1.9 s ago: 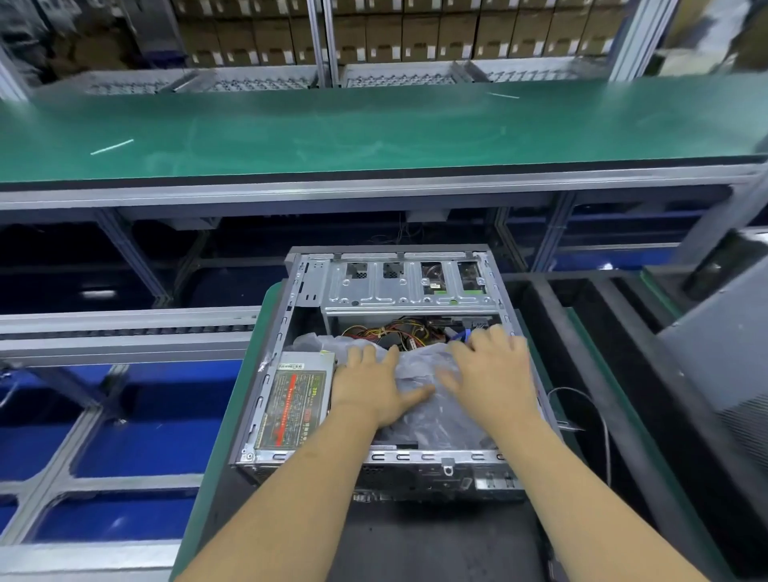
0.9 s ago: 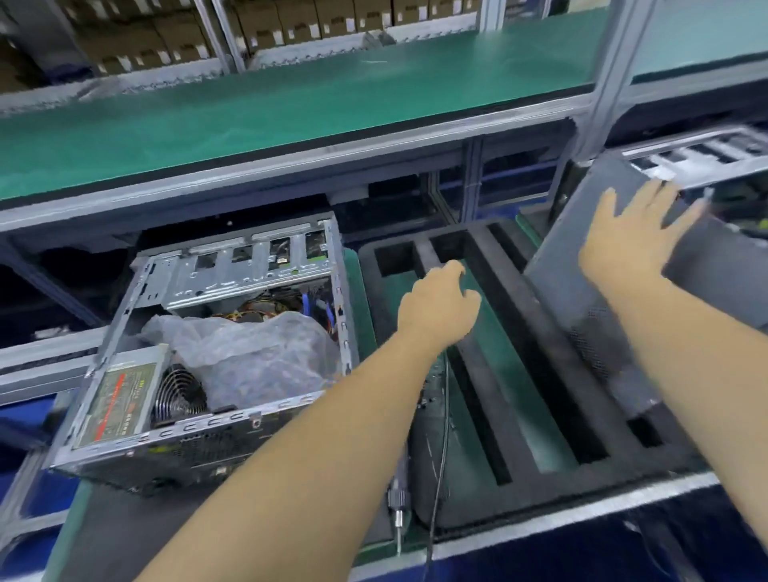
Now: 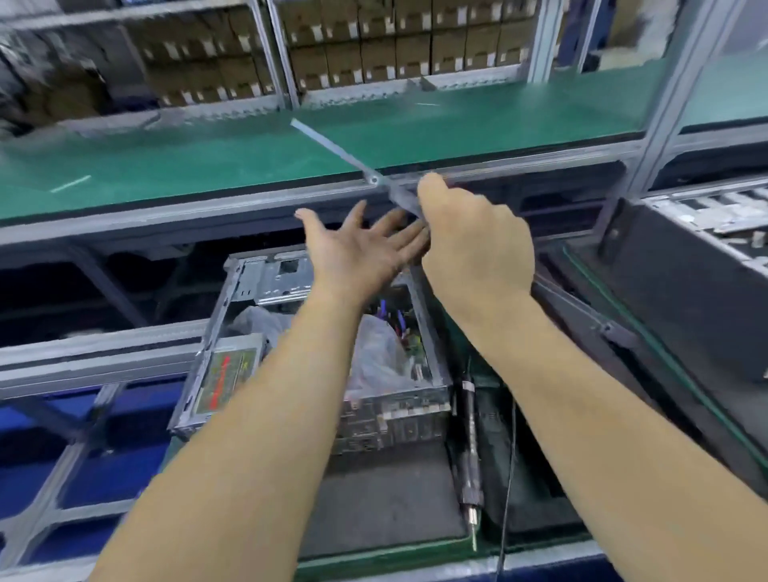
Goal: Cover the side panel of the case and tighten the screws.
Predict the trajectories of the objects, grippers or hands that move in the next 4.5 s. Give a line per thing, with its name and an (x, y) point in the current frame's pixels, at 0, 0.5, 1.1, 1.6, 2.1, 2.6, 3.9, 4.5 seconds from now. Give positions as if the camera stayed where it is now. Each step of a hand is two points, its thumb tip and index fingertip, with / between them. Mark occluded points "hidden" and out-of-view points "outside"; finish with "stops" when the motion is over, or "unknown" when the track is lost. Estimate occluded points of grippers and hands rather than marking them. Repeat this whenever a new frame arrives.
gray case side panel: (414, 204) (317, 323) (338, 332) (337, 329) (339, 332) (342, 325) (345, 329) (341, 332)
left hand: (308, 202)/(378, 207) (184, 343)/(189, 335) (196, 345)/(200, 356) (266, 345)/(265, 318) (277, 363)/(272, 329) (277, 350)/(273, 319) (289, 342)/(285, 312) (287, 339)/(283, 311)
right hand: (458, 219)/(445, 217) (356, 411)/(311, 359) (345, 390)/(328, 381) (338, 342)/(358, 317) (329, 350)/(357, 317) (310, 420)/(276, 375) (302, 464)/(285, 356) (306, 450)/(300, 397)

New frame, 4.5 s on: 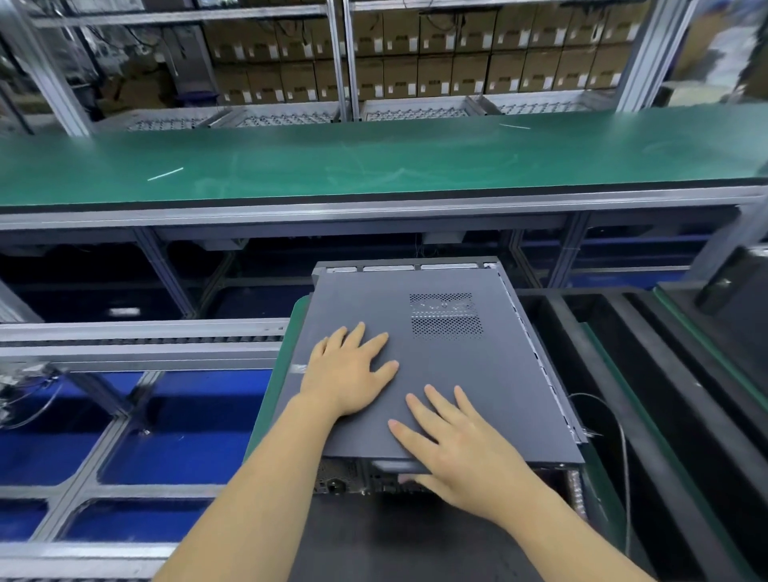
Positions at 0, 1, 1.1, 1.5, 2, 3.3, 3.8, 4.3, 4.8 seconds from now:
left hand: (394, 362)/(384, 331) (398, 362)/(391, 331) (399, 362)/(392, 332) (401, 354)/(395, 322) (405, 334)/(394, 312) (440, 397)/(422, 343) (397, 421)/(386, 355) (339, 356)/(320, 336) (324, 340)/(313, 361)
right hand: (419, 491)/(411, 429) (439, 388)/(434, 362) (466, 332)/(480, 298) (458, 347)/(477, 313) (449, 310)/(470, 286) (447, 348)/(449, 324) (477, 415)/(488, 341) (503, 362)/(531, 324) (500, 357)/(504, 356)

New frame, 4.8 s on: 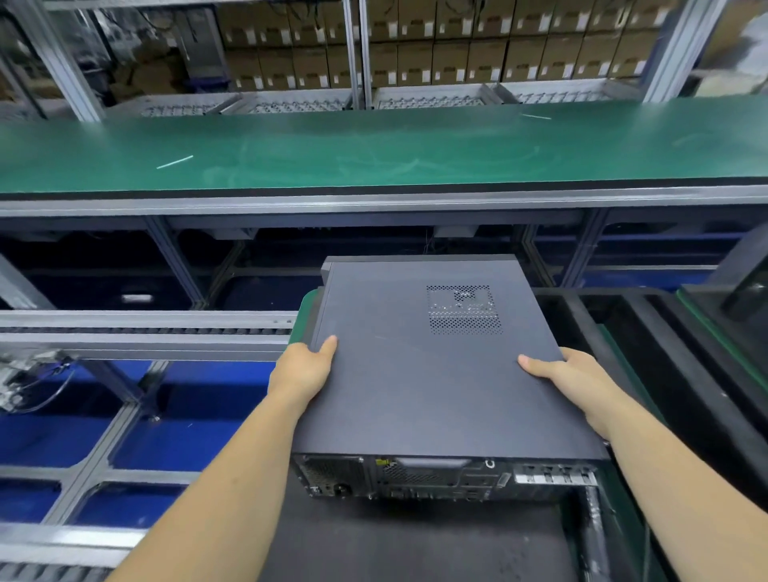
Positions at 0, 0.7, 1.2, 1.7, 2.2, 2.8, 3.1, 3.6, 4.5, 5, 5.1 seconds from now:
black electric screwdriver: (594, 534) (594, 534) (594, 534) (594, 534) (594, 534) (594, 533) (623, 526) (687, 556) outside outside outside
left hand: (333, 338)/(321, 359) (377, 350)/(348, 316) (408, 365)/(387, 324) (433, 371)/(417, 338) (512, 381)/(497, 350) (510, 383)/(499, 360) (546, 406)/(548, 400) outside/(638, 509) (634, 562)/(596, 577) (579, 549)/(555, 552) (579, 551)/(554, 554)
right hand: (516, 362)/(521, 361) (473, 354)/(498, 317) (436, 371)/(457, 331) (621, 376)/(601, 366) (600, 488)/(587, 491) (573, 445)/(576, 470) (602, 432)/(610, 456) (742, 493)/(681, 496) (589, 468)/(583, 459) (577, 451)/(570, 452) (578, 452)/(570, 454)

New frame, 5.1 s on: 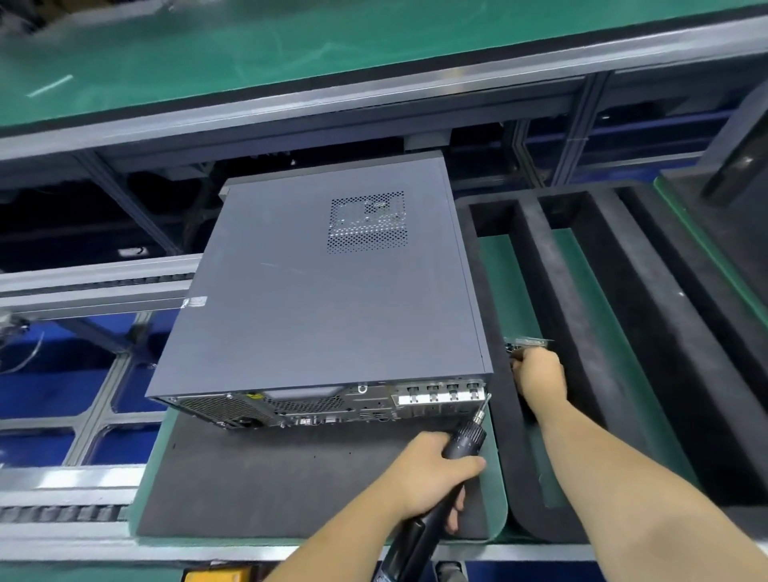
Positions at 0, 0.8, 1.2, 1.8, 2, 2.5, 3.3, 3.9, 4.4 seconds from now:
black electric screwdriver: (436, 504) (434, 505) (434, 510) (434, 510) (411, 527) outside outside outside outside
left hand: (481, 468)/(460, 471) (481, 465)/(461, 467) (482, 466)/(462, 469) (485, 464)/(466, 470) (456, 484)/(446, 492) (274, 534)/(286, 534) (294, 561)/(301, 549) (301, 565)/(301, 560) (305, 568)/(306, 563)
right hand: (520, 366)/(514, 369) (523, 386)/(519, 389) (540, 389)/(525, 391) (541, 375)/(536, 375) (503, 398)/(498, 396) (339, 449)/(344, 448) (317, 451)/(319, 447) (325, 454)/(321, 449) (320, 460)/(317, 453)

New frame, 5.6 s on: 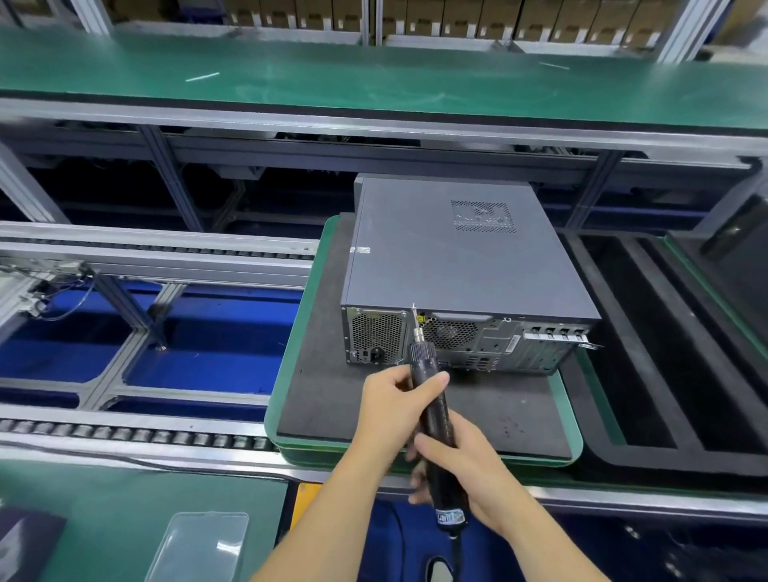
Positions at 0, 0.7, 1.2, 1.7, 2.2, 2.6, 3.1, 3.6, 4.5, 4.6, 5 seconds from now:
black electric screwdriver: (437, 432) (436, 434) (435, 435) (430, 431) (425, 432) (419, 429) (417, 428) (460, 464) (484, 470) (482, 468) (478, 479)
left hand: (446, 375)/(428, 398) (394, 275)/(396, 254) (394, 276)/(395, 255) (395, 276)/(395, 256) (395, 276)/(395, 255) (395, 277)/(395, 255) (395, 277)/(397, 257) (426, 368)/(428, 363) (426, 376)/(425, 374) (419, 379)/(421, 376) (410, 389)/(414, 388)
right hand: (407, 441)/(407, 424) (421, 441)/(424, 450) (419, 440)/(422, 447) (414, 437)/(415, 438) (406, 427)/(407, 441) (403, 408)/(399, 432) (393, 411)/(398, 432) (431, 473)/(438, 483) (464, 467)/(469, 481) (463, 464)/(467, 478) (454, 471)/(463, 484)

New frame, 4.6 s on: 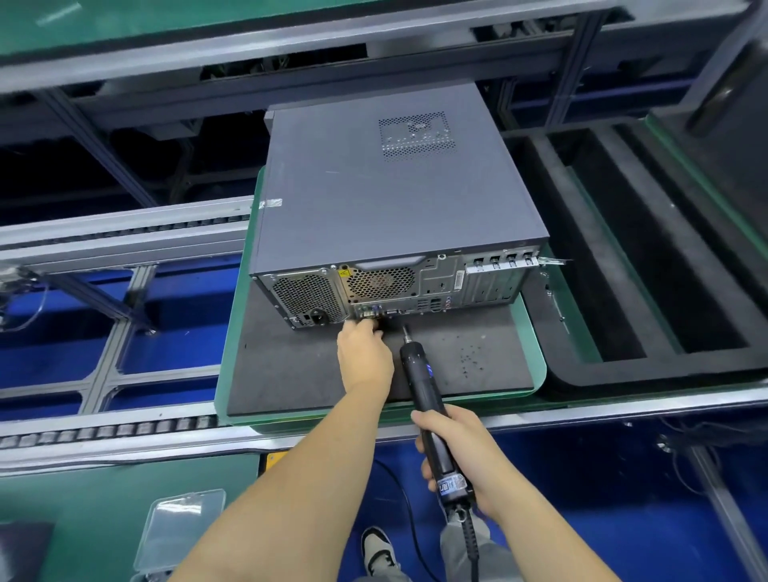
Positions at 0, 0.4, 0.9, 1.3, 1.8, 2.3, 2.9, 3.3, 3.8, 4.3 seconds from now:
black electric screwdriver: (431, 418) (425, 430) (482, 431) (504, 439) (508, 430) (548, 406) (558, 379) (560, 378) (558, 374) (525, 394)
small screw: hidden hidden (421, 316) (434, 322) (456, 297) (533, 270) (546, 251) (545, 251) (547, 249) hidden
left hand: (371, 331)/(374, 328) (360, 344)/(366, 343) (421, 319)/(421, 314) (435, 319)/(437, 319) (460, 299)/(460, 296) (489, 242)/(495, 199) (495, 264)/(497, 203) (494, 262)/(497, 202) (492, 261)/(498, 206) (493, 265)/(498, 216)
right hand: (409, 419)/(419, 429) (398, 428)/(413, 436) (462, 443)/(473, 443) (485, 452)/(489, 447) (485, 444)/(488, 438) (522, 411)/(522, 417) (530, 378)/(537, 388) (530, 372)/(538, 385) (526, 362)/(534, 373) (519, 370)/(505, 385)

